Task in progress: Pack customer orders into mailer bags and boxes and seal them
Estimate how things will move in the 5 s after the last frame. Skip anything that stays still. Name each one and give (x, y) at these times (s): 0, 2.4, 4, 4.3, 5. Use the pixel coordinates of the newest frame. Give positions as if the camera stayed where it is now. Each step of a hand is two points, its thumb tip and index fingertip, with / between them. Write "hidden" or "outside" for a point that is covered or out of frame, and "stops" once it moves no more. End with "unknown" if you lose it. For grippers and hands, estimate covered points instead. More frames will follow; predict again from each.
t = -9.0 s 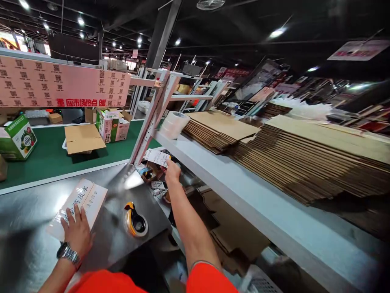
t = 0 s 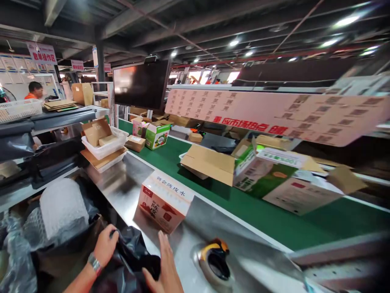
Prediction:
black plastic mailer bag: (125, 260) hidden (156, 174) (175, 163) (179, 163)
small brown box with white label: (135, 143) (141, 135) (137, 139) stops
left hand: (119, 230)/(118, 235) (154, 145)/(151, 143) (132, 167)/(134, 162) (151, 152)/(153, 151) (166, 157)/(163, 151)

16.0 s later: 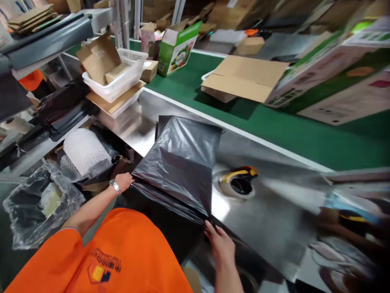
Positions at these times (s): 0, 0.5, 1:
black plastic mailer bag: (180, 165) (183, 166) (175, 157)
right hand: (204, 219)/(207, 222) (208, 227)/(221, 238) (151, 178)/(154, 170)

